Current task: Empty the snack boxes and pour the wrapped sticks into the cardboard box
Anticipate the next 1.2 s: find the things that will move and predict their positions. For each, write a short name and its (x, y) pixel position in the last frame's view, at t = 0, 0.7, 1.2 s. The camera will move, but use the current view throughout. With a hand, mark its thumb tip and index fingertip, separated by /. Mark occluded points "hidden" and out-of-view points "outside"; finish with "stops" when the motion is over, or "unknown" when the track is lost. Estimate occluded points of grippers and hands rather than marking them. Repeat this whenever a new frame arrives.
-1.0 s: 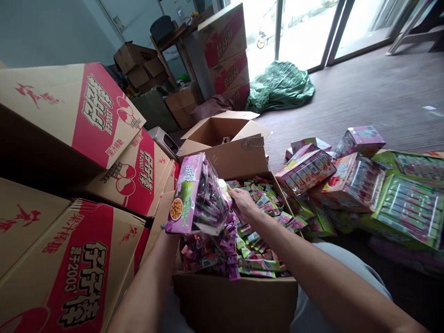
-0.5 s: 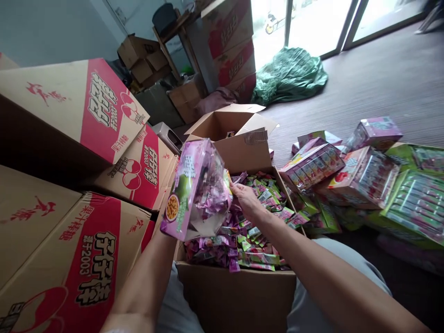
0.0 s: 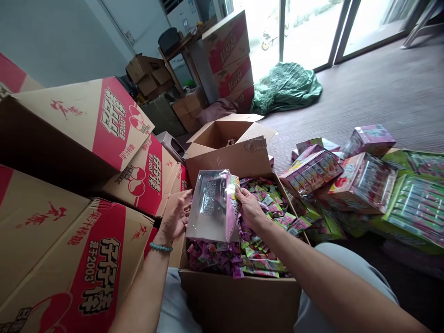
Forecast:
purple snack box with clear tray: (214, 207) (208, 216) (208, 228)
left hand: (184, 196)/(194, 190) (193, 199)/(199, 194) (195, 207)/(199, 201)
right hand: (233, 186)/(236, 194) (217, 218)/(215, 197) (230, 216)/(231, 218)

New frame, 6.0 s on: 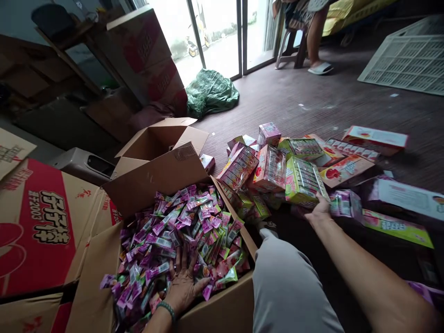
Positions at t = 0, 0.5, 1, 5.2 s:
green snack box with clear tray: (305, 181) (245, 189) (136, 290) (145, 255)
left hand: (206, 277)/(197, 254) (176, 258)/(172, 221) (105, 294)/(127, 285) unknown
right hand: (315, 195)/(311, 195) (285, 202)/(273, 192) (159, 248)/(155, 250) (187, 232)/(184, 222)

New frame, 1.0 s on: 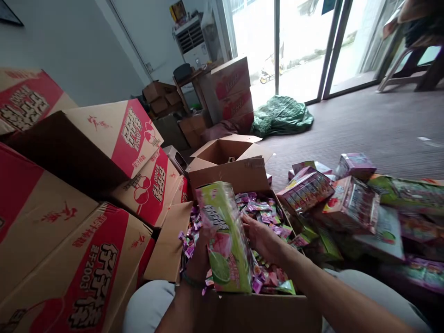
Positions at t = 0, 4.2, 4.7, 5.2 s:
green snack box with clear tray: (223, 237) (242, 212) hidden hidden
right hand: (241, 218)/(232, 221) (276, 207)/(271, 203) unknown

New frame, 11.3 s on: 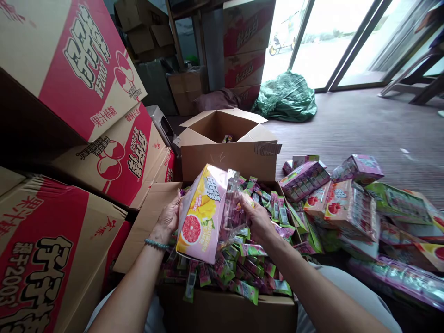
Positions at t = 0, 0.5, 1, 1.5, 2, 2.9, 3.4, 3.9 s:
pink and yellow grapefruit snack box: (208, 213) (207, 198) (173, 193) (152, 206) (152, 192) (128, 193) (125, 196) (133, 193)
right hand: (238, 198)/(237, 199) (242, 190)/(236, 195) (207, 193)/(218, 186) (153, 201)/(172, 190) (161, 247)/(158, 248) (223, 216)/(234, 202) (217, 228)/(222, 204) (204, 216)/(211, 194)

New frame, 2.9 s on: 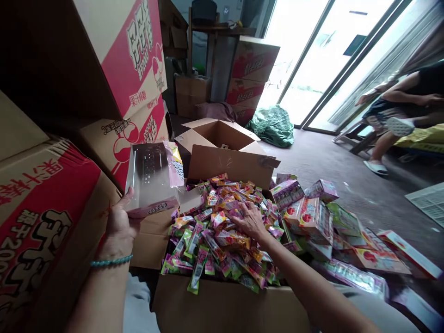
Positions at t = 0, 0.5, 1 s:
right hand: (230, 214)/(237, 204) (227, 223)/(229, 203) (215, 211)/(219, 194)

